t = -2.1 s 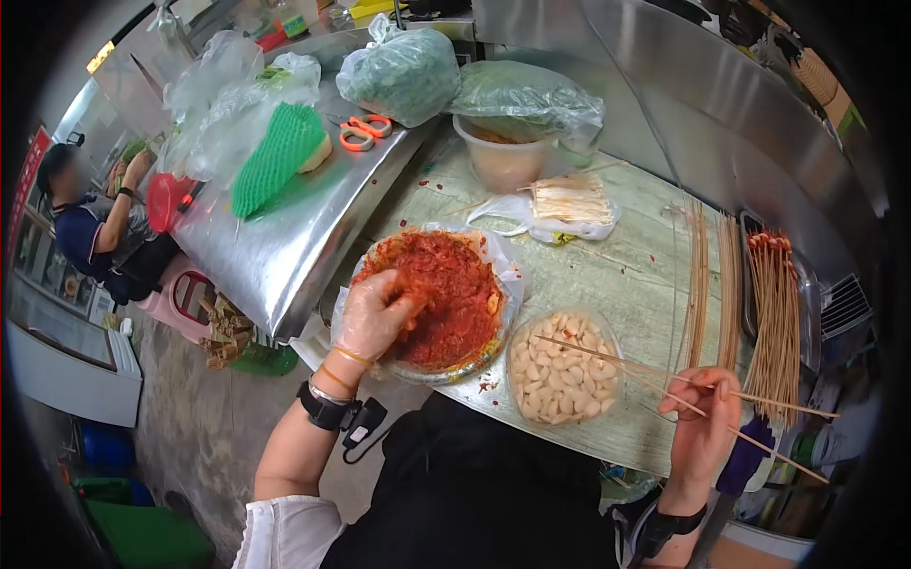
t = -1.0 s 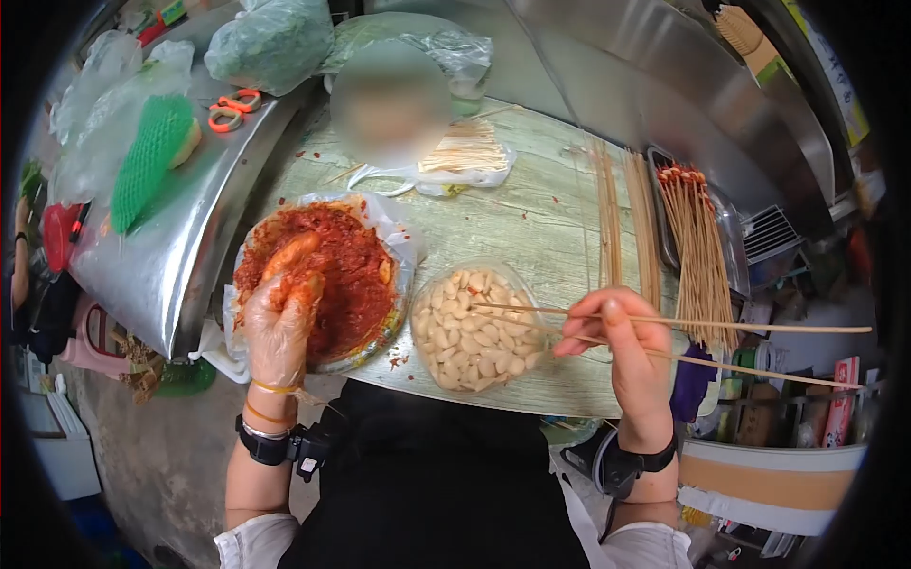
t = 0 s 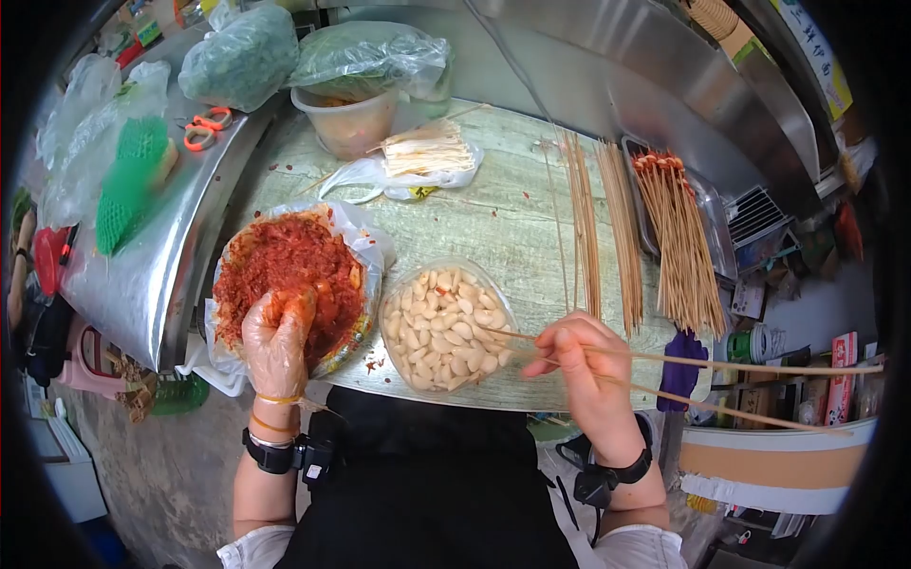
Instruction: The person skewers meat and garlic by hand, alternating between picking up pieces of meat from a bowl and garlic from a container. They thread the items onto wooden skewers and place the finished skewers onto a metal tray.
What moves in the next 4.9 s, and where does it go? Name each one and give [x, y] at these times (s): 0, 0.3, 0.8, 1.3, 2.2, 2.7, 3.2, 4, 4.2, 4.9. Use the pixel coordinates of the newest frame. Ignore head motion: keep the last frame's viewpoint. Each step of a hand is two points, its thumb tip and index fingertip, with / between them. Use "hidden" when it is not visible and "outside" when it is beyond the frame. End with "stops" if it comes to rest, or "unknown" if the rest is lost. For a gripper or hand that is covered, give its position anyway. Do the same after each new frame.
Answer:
pair of wooden skewers: [669, 376] [611, 303] [515, 288] [543, 340] [528, 399] [495, 409] [452, 421] [474, 400] [486, 397] [472, 425]
peeled garlic clove: hidden [457, 317] [353, 322] [323, 293] [321, 285] [320, 281] [314, 277] [305, 273] [305, 278] [308, 281]
piece of red marinated meat: [290, 302] [300, 296] [324, 315] [312, 301] [327, 297] [317, 295] [311, 293] stops
left hand: [298, 304]/[303, 293] [306, 303]/[320, 285] [309, 323]/[350, 302] [299, 307]/[327, 281] [312, 306]/[327, 280] [307, 295]/[320, 276] [302, 292]/[312, 271] [295, 289]/[302, 267] [291, 292]/[301, 267] [298, 289]/[310, 266]
right hand: [554, 336]/[540, 350] [611, 274]/[577, 292] [508, 259]/[479, 281] [516, 300]/[476, 316] [450, 354]/[428, 351] [410, 363]/[399, 354] [387, 379]/[375, 364] [379, 347]/[370, 342] [393, 344]/[382, 339] [368, 353]/[357, 348]

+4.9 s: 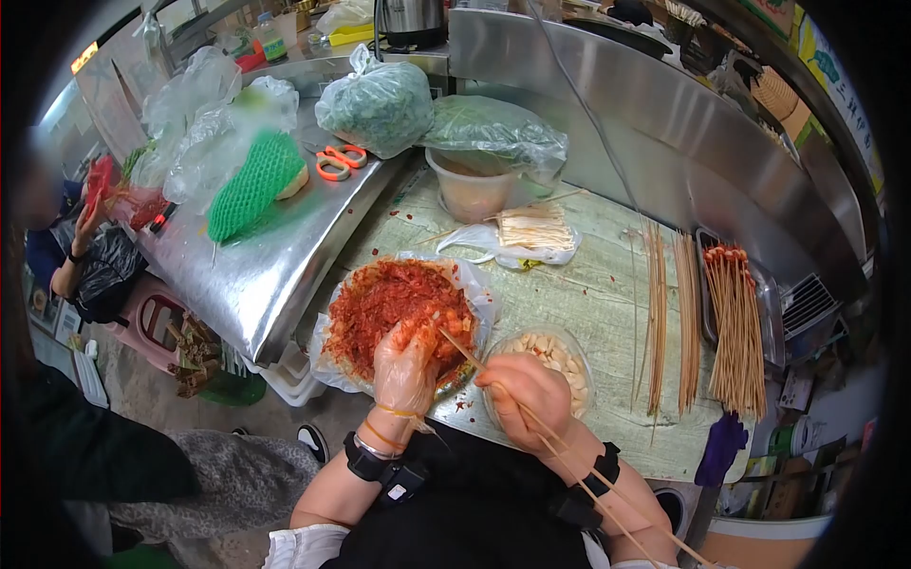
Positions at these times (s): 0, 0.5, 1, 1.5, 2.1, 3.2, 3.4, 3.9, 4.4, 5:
pair of wooden skewers: [562, 450] [526, 451] [491, 402] [479, 427] [513, 436] [778, 328] [765, 320] hidden hidden hidden
bundle of finished meat and garlic skewers: [736, 327] [736, 327] [736, 327] [736, 327] [736, 327] [736, 327] [736, 327] [736, 327] [769, 318] [752, 306]
piece of red marinated meat: [430, 330] [427, 324] [415, 319] [416, 328] [426, 321] [766, 252] [751, 261] hidden hidden hidden
left hand: [427, 326]/[437, 309] [425, 321]/[436, 308] [421, 322]/[428, 303] [427, 323]/[438, 309] [420, 319]/[428, 303] [409, 326]/[410, 296] [426, 329]/[426, 300] [412, 329]/[410, 302] [413, 330]/[414, 306] [418, 332]/[421, 307]
right hand: [493, 385]/[485, 379] [467, 387]/[465, 376] [456, 378]/[468, 327] [475, 407]/[460, 388] [483, 394]/[476, 378] [787, 316]/[781, 303] [774, 304]/[768, 296] [718, 342]/[753, 317] [725, 361]/[761, 344] [726, 365]/[754, 346]

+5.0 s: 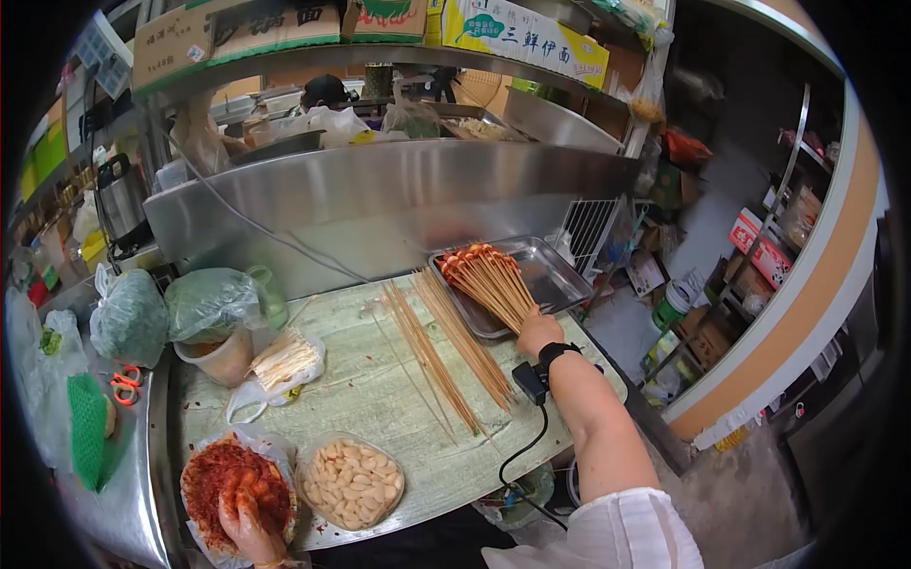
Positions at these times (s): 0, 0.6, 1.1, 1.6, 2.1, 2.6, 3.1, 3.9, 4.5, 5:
pair of wooden skewers: hidden hidden hidden [455, 381] [461, 322] [441, 406] [429, 453] [468, 457] [440, 451] [451, 430]
bundle of finished meat and garlic skewers: [498, 290] [493, 289] [492, 298] [499, 311] stops
left hand: [239, 496]/[230, 477] [262, 495]/[261, 483] [242, 483]/[245, 469] [242, 483]/[241, 470] [234, 485]/[232, 468] [190, 497]/[186, 486] [237, 506]/[230, 500] [242, 504]/[234, 503] [217, 484]/[226, 478] [241, 482]/[236, 462]
right hand: [523, 342]/[540, 307] [526, 333]/[534, 303] [519, 351]/[529, 306] [451, 378]/[456, 378] [454, 349]/[453, 356] [425, 401]/[416, 409] [422, 427]/[404, 445] [414, 446]/[396, 464] [408, 442]/[395, 453] [406, 425]/[397, 443]

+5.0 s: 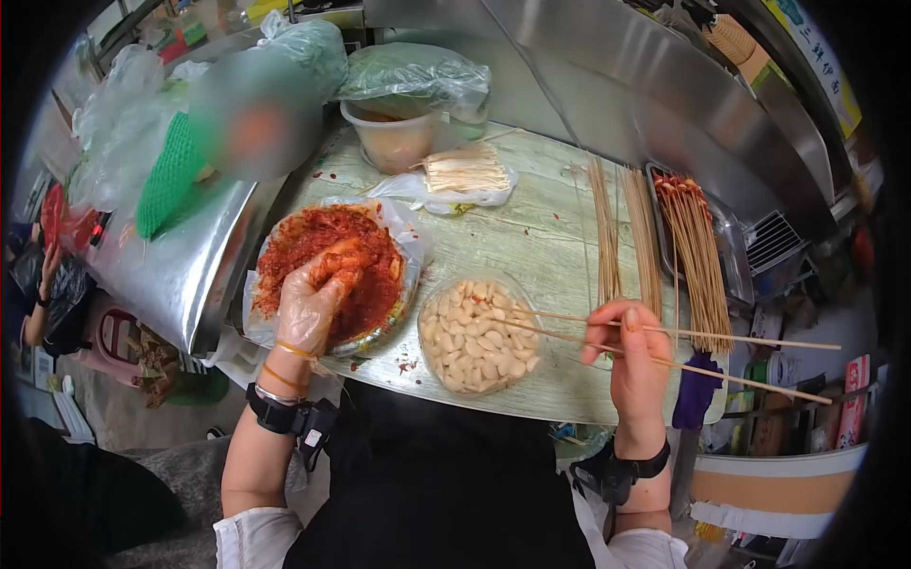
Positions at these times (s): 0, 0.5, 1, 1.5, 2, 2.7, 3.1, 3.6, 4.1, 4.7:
pair of wooden skewers: [669, 346] [699, 361] [666, 310] [545, 228] [565, 364] [545, 400] [536, 397] [520, 407] [445, 427] [495, 395]
peeled garlic clove: hidden hidden [493, 329] [368, 309] [350, 266] [353, 272] [351, 270] [348, 270] [341, 268] [334, 266]
piece of red marinated meat: [343, 266] [357, 284] [343, 281] [354, 309] [344, 278] [350, 286] [347, 283] [344, 283] [325, 274] [327, 280]
left hand: [352, 276]/[359, 251] [370, 285]/[381, 277] [354, 283]/[368, 266] [373, 330]/[379, 287] [338, 278]/[355, 254] [343, 286]/[350, 261] [339, 285]/[347, 261] [338, 285]/[345, 261] [321, 276]/[322, 256] [306, 272]/[312, 254]
right hand: [628, 311]/[595, 325] [621, 318]/[592, 336] [641, 285]/[607, 306] [503, 212]/[477, 246] [515, 325]/[483, 329] [465, 346]/[448, 344] [453, 338]/[434, 337] [424, 347]/[411, 343] [375, 362]/[365, 345] [391, 335]/[384, 330]

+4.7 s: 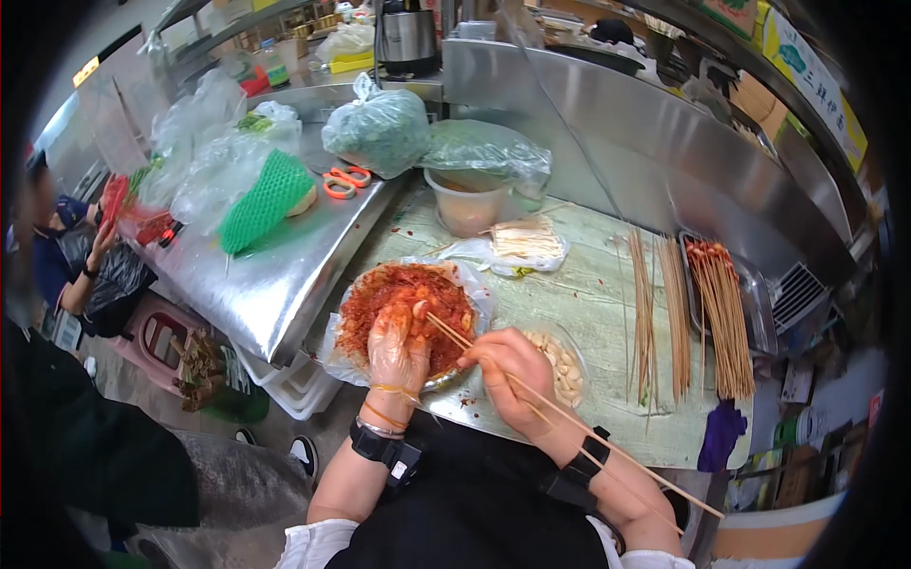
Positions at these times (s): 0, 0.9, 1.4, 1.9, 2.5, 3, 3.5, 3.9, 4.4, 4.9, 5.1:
pair of wooden skewers: [555, 410] [550, 406] [500, 391] [485, 406] [505, 423] [494, 416] [531, 412] [550, 401] [739, 303] hidden hidden
piece of red marinated meat: [421, 317] [418, 315] [409, 310] [414, 313] [421, 313] [426, 315] [414, 312] [423, 312] [725, 236] hidden hidden
left hand: [396, 311]/[401, 297] [422, 320]/[426, 300] [409, 312]/[417, 294] [412, 319]/[416, 299] [412, 312]/[417, 299] [419, 314]/[422, 299] [405, 308]/[406, 295] [401, 306]/[402, 290] [395, 306]/[391, 282] [399, 310]/[403, 292] [400, 310]/[404, 293]
right hand: [479, 360]/[474, 356] [484, 358]/[471, 358] [465, 366]/[457, 360] [449, 369]/[443, 343] [475, 386]/[464, 364] [463, 373]/[452, 353] [487, 369]/[476, 343] [497, 376]/[495, 361] [745, 288]/[740, 275] [659, 315]/[663, 319] [646, 319]/[655, 324]

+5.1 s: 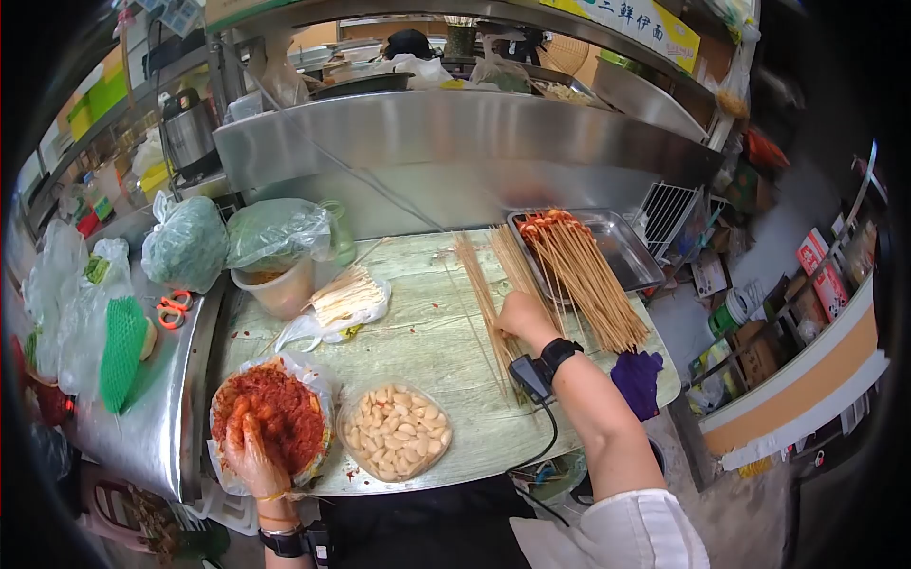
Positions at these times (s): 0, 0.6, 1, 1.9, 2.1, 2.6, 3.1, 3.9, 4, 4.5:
pair of wooden skewers: hidden [497, 272] [487, 278] [501, 403] [501, 407] [504, 408] [501, 412] [503, 412] [502, 411] [556, 396]
piece of red marinated meat: hidden hidden hidden hidden hidden hidden [213, 398] [221, 394] [220, 395] [264, 418]
left hand: [246, 420]/[245, 402] [246, 419]/[247, 404] [249, 419]/[249, 405] [257, 430]/[250, 430] [258, 423]/[250, 424] [251, 421]/[240, 420] [240, 409]/[230, 410] [228, 397]/[234, 397] [226, 395]/[233, 391] [272, 416]/[273, 407]
right hand: [498, 319]/[510, 318] [487, 266]/[491, 271] [481, 264]/[481, 273] [481, 384]/[468, 404] [480, 389]/[467, 410] [488, 388]/[473, 410] [482, 394]/[468, 414] [487, 392]/[471, 412] [490, 389]/[473, 408] [522, 377]/[506, 395]

